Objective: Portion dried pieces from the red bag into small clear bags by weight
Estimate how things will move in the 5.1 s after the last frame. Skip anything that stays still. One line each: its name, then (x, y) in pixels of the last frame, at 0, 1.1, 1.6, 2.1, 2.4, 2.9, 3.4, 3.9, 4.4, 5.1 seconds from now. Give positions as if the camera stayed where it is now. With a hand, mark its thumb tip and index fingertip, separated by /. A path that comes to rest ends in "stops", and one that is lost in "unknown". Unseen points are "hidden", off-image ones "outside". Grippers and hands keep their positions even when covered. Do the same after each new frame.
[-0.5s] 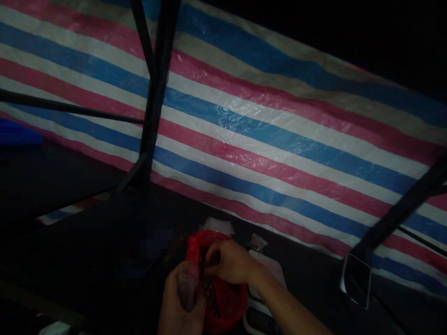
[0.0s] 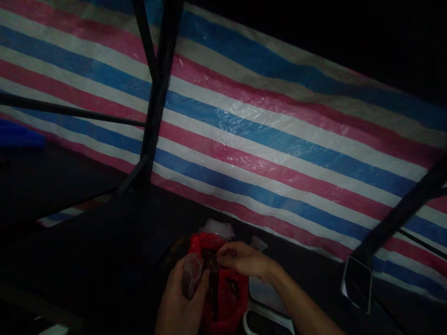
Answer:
small clear zip bag: (191, 276) (211, 265) (202, 289) (200, 294) (202, 280) (210, 271) (201, 281) (195, 280) (193, 272) (230, 268)
small clear scoop cup: (212, 262) (224, 253) (224, 269) (223, 274) (223, 264) (218, 256) (216, 259) hidden hidden hidden
left hand: (206, 266)/(196, 257) (216, 260)/(216, 249) (211, 285)/(207, 286) (216, 288)/(208, 281) (213, 273)/(209, 268) (212, 268)/(213, 257) (206, 272)/(207, 265) (201, 274)/(192, 256) (205, 260)/(204, 259) (237, 272)/(229, 256)
right hand: (214, 260)/(213, 262) (220, 264)/(218, 246) (236, 275)/(214, 268) (229, 289)/(210, 282) (232, 269)/(217, 263) (220, 273)/(210, 254) (218, 247)/(209, 245) (174, 247)/(164, 248) (195, 220)/(184, 219) (246, 253)/(242, 256)

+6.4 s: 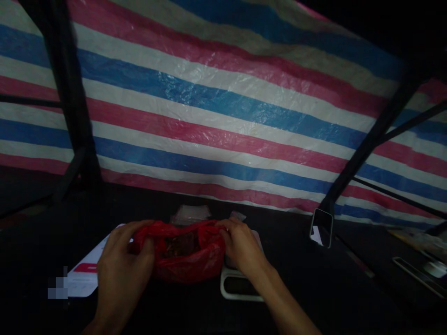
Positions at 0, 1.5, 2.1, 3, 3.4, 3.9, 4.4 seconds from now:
small clear zip bag: hidden (197, 248) (130, 257) (150, 250) (163, 250) (158, 250) (137, 254)
small clear scoop cup: (187, 244) hidden hidden (180, 240) (171, 234) (177, 225) (170, 245)
left hand: (148, 232)/(153, 224) (194, 249)/(200, 235) (151, 241)/(146, 232) (164, 243)/(160, 231) (168, 243)/(174, 240) (165, 241)/(169, 238) (152, 254)/(153, 238)
right hand: (223, 230)/(212, 228) (208, 254)/(201, 224) (186, 246)/(184, 235) (182, 252)/(171, 233) (178, 243)/(160, 226) (183, 231)/(160, 217) (178, 254)/(155, 243)

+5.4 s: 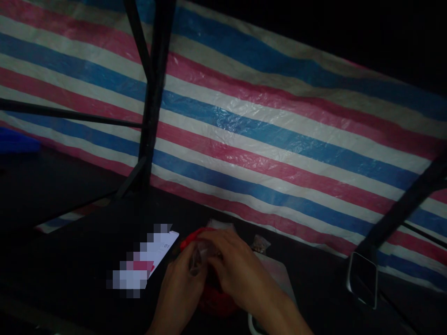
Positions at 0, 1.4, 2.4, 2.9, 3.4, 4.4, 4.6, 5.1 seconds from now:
small clear zip bag: (196, 262) (217, 267) (271, 281) (271, 281) (271, 281) (225, 271) (221, 271) (221, 272)
left hand: (206, 257)/(208, 248) (223, 269)/(222, 249) (219, 249)/(211, 244) (223, 251)/(215, 245) (224, 253)/(214, 247) (222, 262)/(221, 261) (222, 266)/(221, 266) unknown
right hand: (211, 256)/(193, 238) (227, 264)/(223, 256) (290, 252)/(285, 249) (294, 257)/(285, 255) (291, 259)/(283, 256) (223, 246)/(219, 237) (215, 251)/(215, 242) (221, 250)/(222, 249)

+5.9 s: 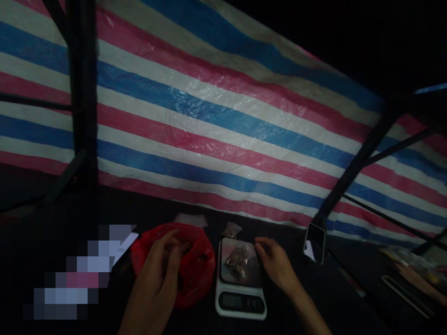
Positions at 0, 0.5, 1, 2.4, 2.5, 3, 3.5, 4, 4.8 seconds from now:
small clear zip bag: (238, 261) (238, 261) (238, 261) (193, 267) (194, 266) (240, 262) (240, 262) (240, 262) (240, 252)
left hand: (177, 244)/(180, 235) (181, 246)/(181, 239) (179, 245)/(180, 238) (181, 262)/(183, 255) (183, 259)/(186, 253) (192, 258)/(193, 241) (185, 248)/(184, 239) (185, 247)/(184, 241) (198, 256)/(198, 245)
right hand: (255, 243)/(251, 242) (257, 245)/(251, 244) (253, 243)/(248, 242) (186, 248)/(176, 236) (195, 247)/(183, 234) (252, 247)/(247, 242) (267, 243)/(259, 242) (260, 247)/(253, 247) (248, 238)/(245, 233)

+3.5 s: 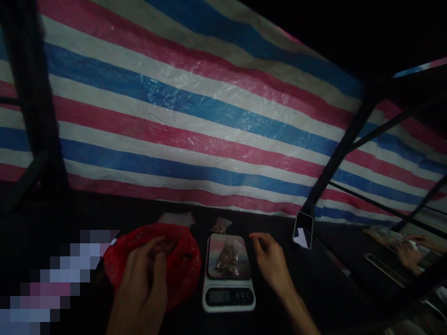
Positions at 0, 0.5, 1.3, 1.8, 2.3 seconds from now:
small clear zip bag: (228, 258) (228, 258) (225, 248) (162, 256) (159, 265)
left hand: (162, 251)/(164, 241) (162, 250)/(164, 243) (177, 257)/(180, 246) (170, 260)/(168, 241) (153, 245)/(156, 253)
right hand: (254, 236)/(247, 236) (247, 240)/(242, 241) (233, 233)/(231, 228) (174, 242)/(168, 234) (171, 251)/(160, 233)

